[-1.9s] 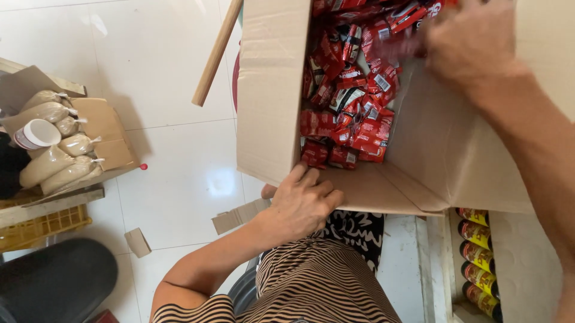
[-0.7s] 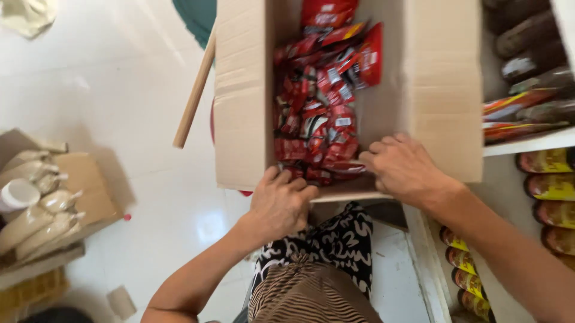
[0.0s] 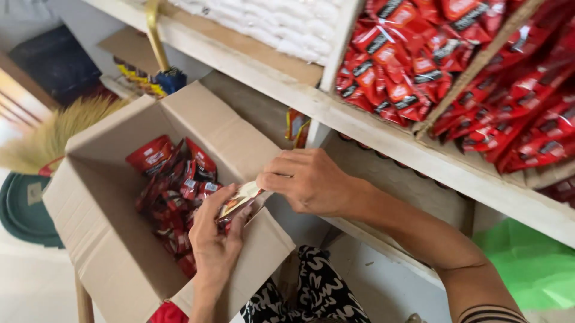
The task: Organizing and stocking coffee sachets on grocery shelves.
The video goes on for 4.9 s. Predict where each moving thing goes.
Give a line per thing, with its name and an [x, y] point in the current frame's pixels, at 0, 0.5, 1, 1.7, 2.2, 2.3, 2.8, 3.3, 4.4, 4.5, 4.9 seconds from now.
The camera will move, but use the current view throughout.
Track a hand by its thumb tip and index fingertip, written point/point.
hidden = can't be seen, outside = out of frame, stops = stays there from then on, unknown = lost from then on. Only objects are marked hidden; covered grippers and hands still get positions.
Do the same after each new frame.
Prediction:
red Nescafe Classic pouch: [241, 203] [251, 182] [329, 132] [388, 102] [470, 64] [485, 59] outside outside outside outside outside
left hand: [247, 213]/[225, 186] [262, 205]/[253, 192] [329, 158]/[323, 138] [353, 114]/[352, 90] [417, 88]/[419, 59] [434, 88]/[439, 54] [541, 133]/outside outside outside outside outside
right hand: [275, 187]/[264, 183] [293, 203]/[292, 164] [366, 169]/[371, 142] [421, 150]/[437, 123] [507, 125]/[574, 82] [518, 119]/outside outside outside outside outside outside

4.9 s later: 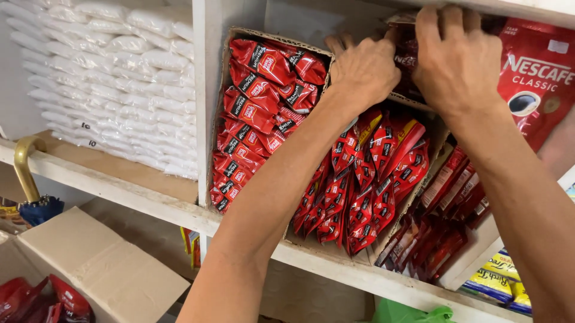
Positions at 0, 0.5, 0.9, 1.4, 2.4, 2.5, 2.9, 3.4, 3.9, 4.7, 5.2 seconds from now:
large open cardboard box: [58, 294] [58, 294] [58, 294] [58, 294] [58, 294] [58, 294] [58, 294] [58, 294] [58, 294] [58, 294] outside
red Nescafe Classic pouch: [406, 27] [412, 27] [416, 26] [421, 26] hidden hidden hidden hidden hidden hidden hidden
left hand: [389, 69]/[389, 41] [386, 65]/[382, 36] [385, 68]/[378, 11] [382, 61]/[378, 2] [413, 58]/[423, 15] [425, 74]/[446, 35] [456, 155]/[475, 127] [403, 245]/[430, 221] [213, 256]/[220, 234] outside outside
right hand: [435, 44]/[435, 16] [411, 35]/[411, 26] [425, 42]/[422, 34] [526, 113]/[521, 87] [496, 140]/[504, 129] [491, 140]/[501, 132] [498, 138]/[502, 131] [485, 153]/[480, 147] [279, 239]/[289, 224] [165, 294]/[150, 293] [54, 302]/[38, 305]

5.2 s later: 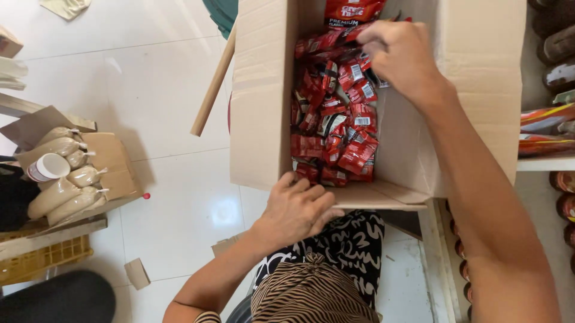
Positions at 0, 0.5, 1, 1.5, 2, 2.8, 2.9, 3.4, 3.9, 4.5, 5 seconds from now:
large open cardboard box: [368, 94] [372, 98] [374, 101] [373, 95] [376, 79] [362, 52] [363, 53] [340, 40] stops
red Great Taste pouch with yellow stripe: [346, 38] [366, 36] [366, 2] [362, 12] [483, 8] [420, 75] [408, 81] [382, 69] [394, 59] [414, 38] outside
red Great Taste pouch with white base: hidden hidden hidden hidden [298, 93] [298, 93] [298, 93] hidden hidden [318, 60] [371, 5]
left hand: [340, 211]/[319, 205] [326, 230]/[323, 223] [332, 223]/[323, 221] [337, 215]/[325, 211] [343, 197]/[323, 191] [352, 173]/[324, 156] [352, 171]/[324, 153] [353, 103]/[333, 98] [333, 46]/[330, 38] [329, 34]/[330, 35] [352, 11]/outside
right hand: [368, 45]/[359, 34] [340, 75]/[332, 62] [382, 2]/[384, 1] [396, 27]/[392, 19] [535, 37]/[504, 1] [455, 102]/[434, 76] [439, 108]/[420, 80] [403, 70]/[406, 60] [399, 71]/[408, 47] [404, 61]/[439, 21] [453, 41]/[495, 27]

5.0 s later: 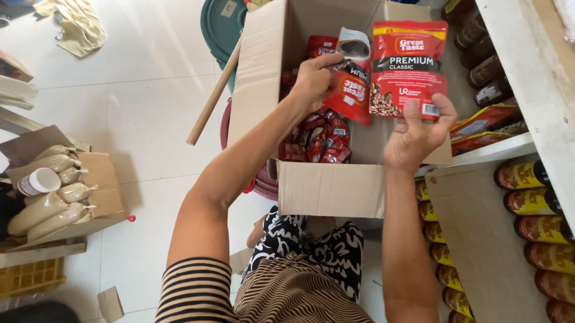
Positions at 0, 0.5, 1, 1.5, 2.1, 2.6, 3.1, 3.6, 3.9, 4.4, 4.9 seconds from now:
red Great Taste pouch with yellow stripe: [409, 70] [398, 77] [385, 78] [370, 85] [392, 95] [407, 96] [414, 95] [396, 110] [384, 114] [401, 127] [400, 129]
red Great Taste pouch with white base: [350, 76] [349, 84] [341, 84] [335, 59] [342, 92] [358, 99] [359, 103] [353, 107] hidden hidden hidden
left hand: [336, 80]/[343, 55] [338, 89]/[343, 53] [331, 90]/[322, 53] [341, 107]/[339, 48] [359, 75]/[352, 55] [363, 86]/[356, 68] [355, 70]/[360, 60] [338, 55]/[359, 69] [363, 85]/[362, 75] [376, 90]/[381, 85] [384, 87]/[388, 88]
right hand: [408, 102]/[436, 94] [417, 108]/[448, 95] [404, 116]/[424, 87] [398, 107]/[418, 97] [425, 111]/[452, 107] [443, 118]/[443, 100] [452, 120]/[462, 107] [413, 149]/[390, 147] [396, 163]/[373, 162] [404, 163]/[423, 156] [406, 162]/[420, 158]

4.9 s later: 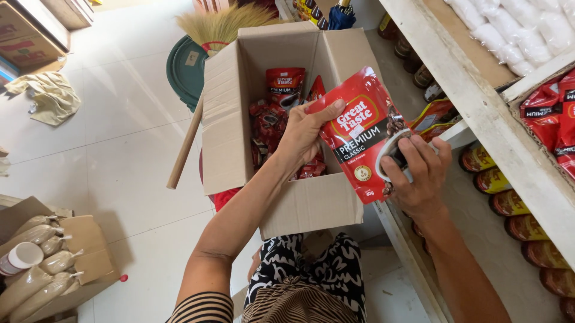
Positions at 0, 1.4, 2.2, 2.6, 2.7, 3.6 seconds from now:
red Great Taste pouch with yellow stripe: [364, 135] [387, 140] [395, 143] [403, 141] [409, 143] [459, 147]
red Great Taste pouch with white base: hidden [365, 106] [372, 104] [374, 98] [384, 98] [474, 77]
left hand: [339, 102]/[345, 101] [369, 134]/[356, 125] [367, 135]/[363, 136] [376, 126]/[353, 102] [391, 122]/[378, 103] [453, 112]/[446, 102]
right hand: [378, 163]/[386, 158] [423, 151]/[422, 127] [438, 159]/[443, 142] [439, 160]/[451, 149] [446, 168]/[458, 156] [460, 215]/[467, 198]

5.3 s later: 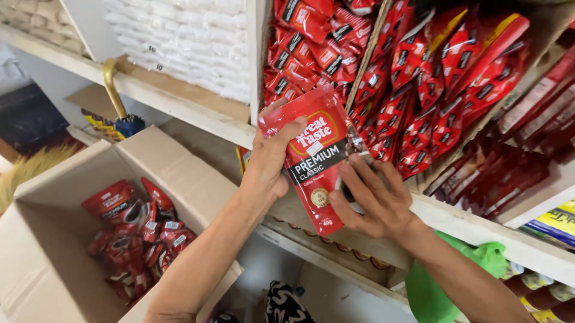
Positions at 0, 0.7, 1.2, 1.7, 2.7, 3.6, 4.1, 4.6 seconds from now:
red Great Taste pouch with yellow stripe: [319, 160] hidden hidden outside outside hidden hidden [539, 61]
red Great Taste pouch with white base: hidden hidden hidden [544, 16] [526, 16] hidden hidden [467, 75]
left hand: [301, 120]/[287, 100] [414, 32]/[423, 9] [485, 14]/outside [465, 29]/[455, 28] [459, 29]/[447, 30] [458, 53]/outside [482, 63]/outside [483, 71]/outside

